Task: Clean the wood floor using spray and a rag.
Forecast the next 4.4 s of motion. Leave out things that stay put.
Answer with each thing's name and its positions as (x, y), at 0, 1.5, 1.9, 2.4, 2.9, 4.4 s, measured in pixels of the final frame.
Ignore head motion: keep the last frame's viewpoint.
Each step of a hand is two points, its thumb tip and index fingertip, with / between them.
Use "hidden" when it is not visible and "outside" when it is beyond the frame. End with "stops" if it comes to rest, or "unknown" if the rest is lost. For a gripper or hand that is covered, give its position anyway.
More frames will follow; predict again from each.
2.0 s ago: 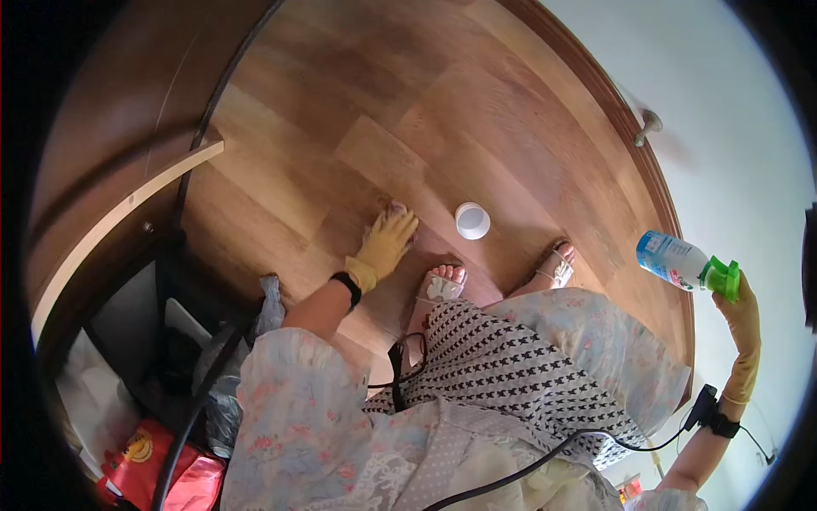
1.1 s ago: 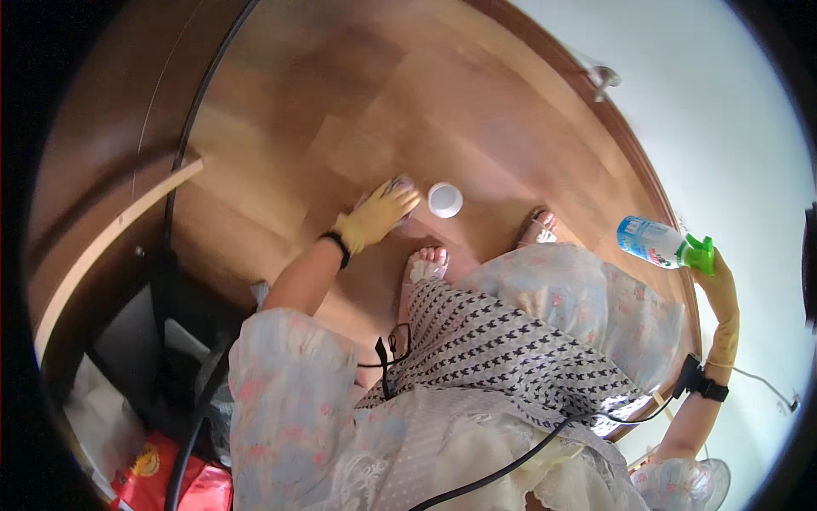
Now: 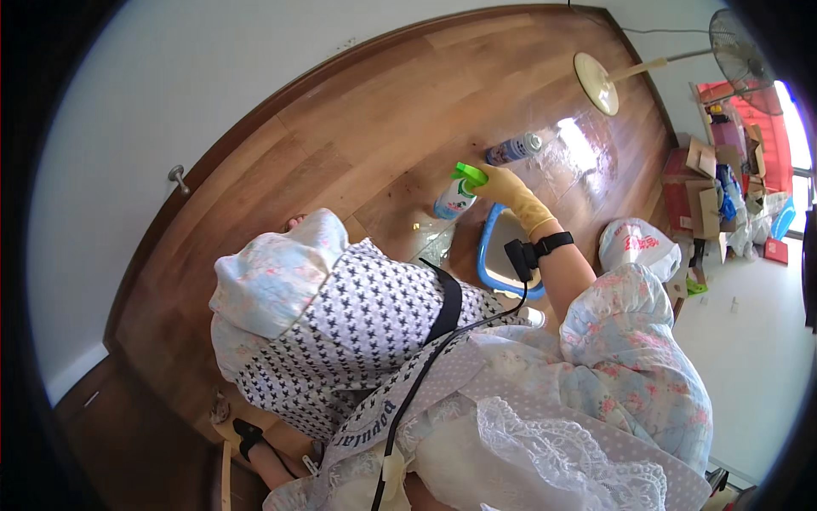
patterned cleaning rag: (221, 410) (96, 157) (361, 89) (360, 106) (323, 103) (386, 115)
spray bottle with green trigger: (458, 195) (549, 189) stops
left hand: (228, 397)/(213, 397) (91, 171)/(92, 159) (327, 58)/(363, 67) (264, 104)/(283, 107) (194, 157)/(215, 151) (352, 99)/(346, 102)
right hand: (472, 190)/(477, 175) (572, 118)/(590, 108) (373, 103)/(368, 73) (362, 96)/(362, 99) (310, 113)/(318, 105) (408, 122)/(413, 115)

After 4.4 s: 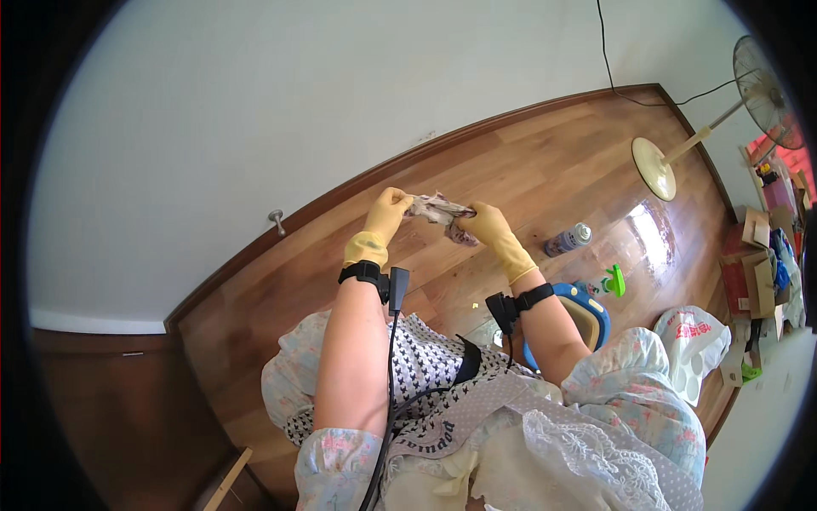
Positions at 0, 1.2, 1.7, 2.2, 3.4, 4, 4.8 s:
patterned cleaning rag: (443, 213) (407, 218) (410, 239) (404, 230) (428, 236) (477, 246) (444, 286)
left hand: (414, 198)/(409, 200) (356, 181)/(355, 178) (321, 165)/(324, 164) (313, 161)/(314, 160) (353, 148)/(357, 147) (341, 152)/(356, 145) (338, 151)/(353, 147)
right hand: (462, 220)/(469, 213) (451, 227)/(444, 212) (422, 254)/(430, 235) (400, 242)/(401, 234) (436, 251)/(429, 244) (472, 259)/(473, 250) (453, 293)/(450, 283)

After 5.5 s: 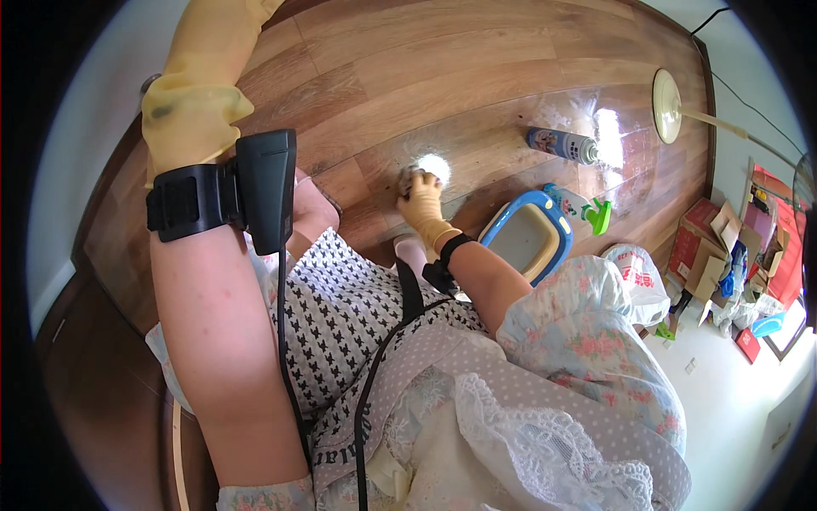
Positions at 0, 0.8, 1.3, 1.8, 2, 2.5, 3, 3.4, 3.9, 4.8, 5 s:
patterned cleaning rag: (412, 179) (480, 184) stops
left hand: outside outside outside outside outside outside outside outside (403, 70)/(401, 40) (404, 102)/(418, 90) (405, 113)/(415, 101)
right hand: (405, 195)/(417, 169) (422, 187)/(433, 175) (425, 187)/(434, 177) (425, 191)/(434, 173) (423, 188)/(432, 174) (427, 185)/(431, 171) (434, 174)/(437, 166) outside (541, 147)/(540, 134) (473, 309)/(477, 306) (464, 289)/(469, 291)

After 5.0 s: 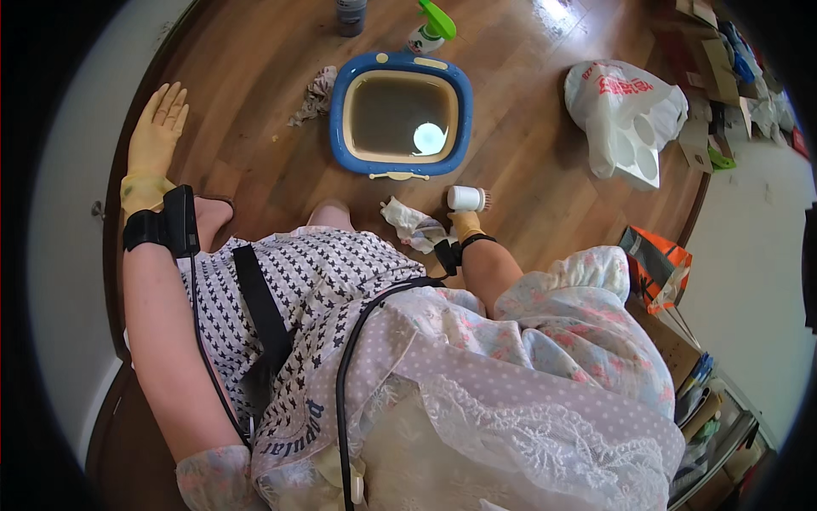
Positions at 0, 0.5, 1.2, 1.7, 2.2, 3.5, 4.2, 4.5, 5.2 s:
white handheld electric scrubber: (465, 204) (535, 177) (303, 96) (297, 117) (296, 132) (298, 128) (318, 106) (295, 135) (311, 112)
left hand: (152, 102)/(168, 88) (150, 103)/(164, 87) (122, 168)/(129, 147) (120, 141)/(132, 123) unknown
right hand: (445, 214)/(456, 215) (515, 173)/(525, 173) (308, 90)/(306, 109) (297, 121)/(307, 126) (288, 145)/(301, 145) (295, 135)/(310, 135) (313, 116)/(328, 116) (296, 139)/(311, 137) (311, 125)/(325, 123)

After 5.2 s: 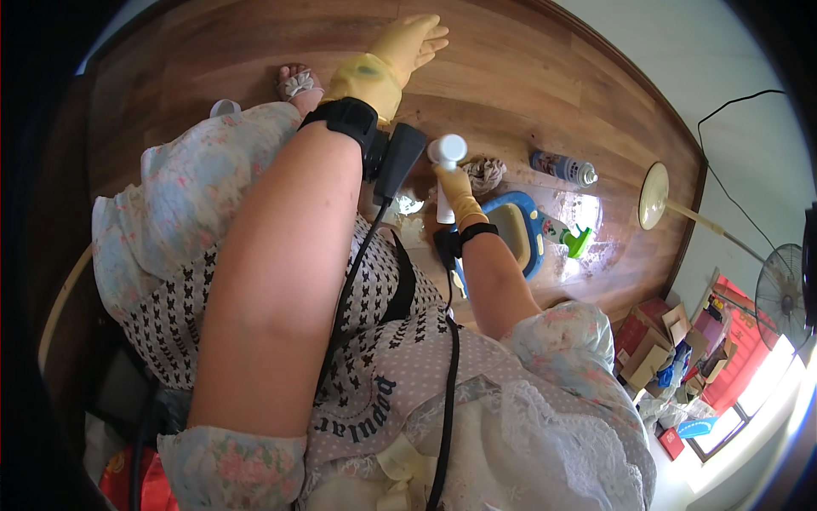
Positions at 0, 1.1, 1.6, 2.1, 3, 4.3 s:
white handheld electric scrubber: (447, 166) (476, 152) (586, 276) (451, 323) (461, 340) hidden
left hand: (433, 15)/(436, 19) (429, 19)/(434, 21) (428, 25)/(440, 25) (415, 16)/(429, 21) (354, 15)/(387, 6) (415, 27)/(422, 27)
right hand: (430, 165)/(435, 173) (487, 153)/(467, 149) (572, 261)/(572, 256) (451, 310)/(449, 314) (551, 216)/(554, 210) (423, 155)/(424, 153)

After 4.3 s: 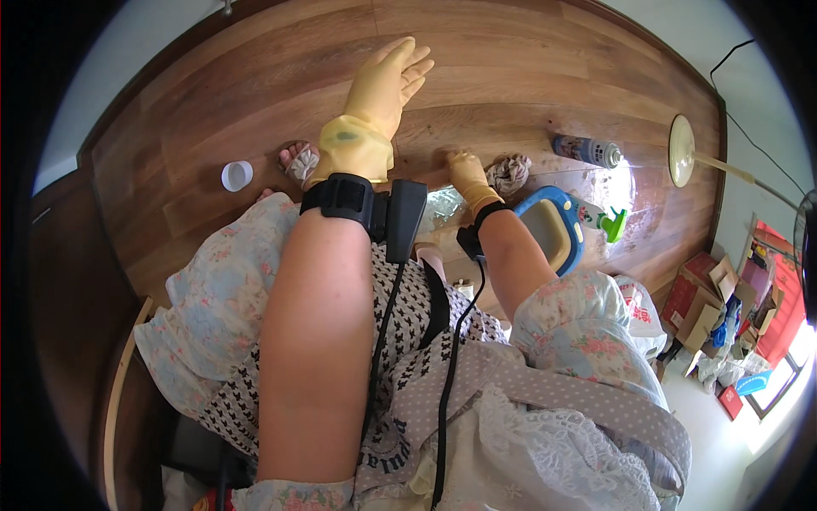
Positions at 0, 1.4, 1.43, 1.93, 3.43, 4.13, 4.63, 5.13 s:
patterned cleaning rag: (509, 172) (509, 172) (509, 172) (509, 172) (509, 172) (508, 169) (487, 122) (412, 140)
left hand: (404, 47)/(413, 41) (413, 46)/(419, 42) (413, 46)/(419, 42) (413, 47)/(419, 43) (419, 50)/(424, 47) (414, 38)/(420, 37) (404, 37)/(415, 32) (380, 42)/(390, 36)
right hand: (451, 163)/(451, 160) (450, 160)/(463, 159) (450, 161)/(462, 159) (452, 159)/(461, 159) (452, 158)/(454, 152) (505, 160)/(524, 155) (497, 133)/(506, 117) (388, 157)/(377, 140)

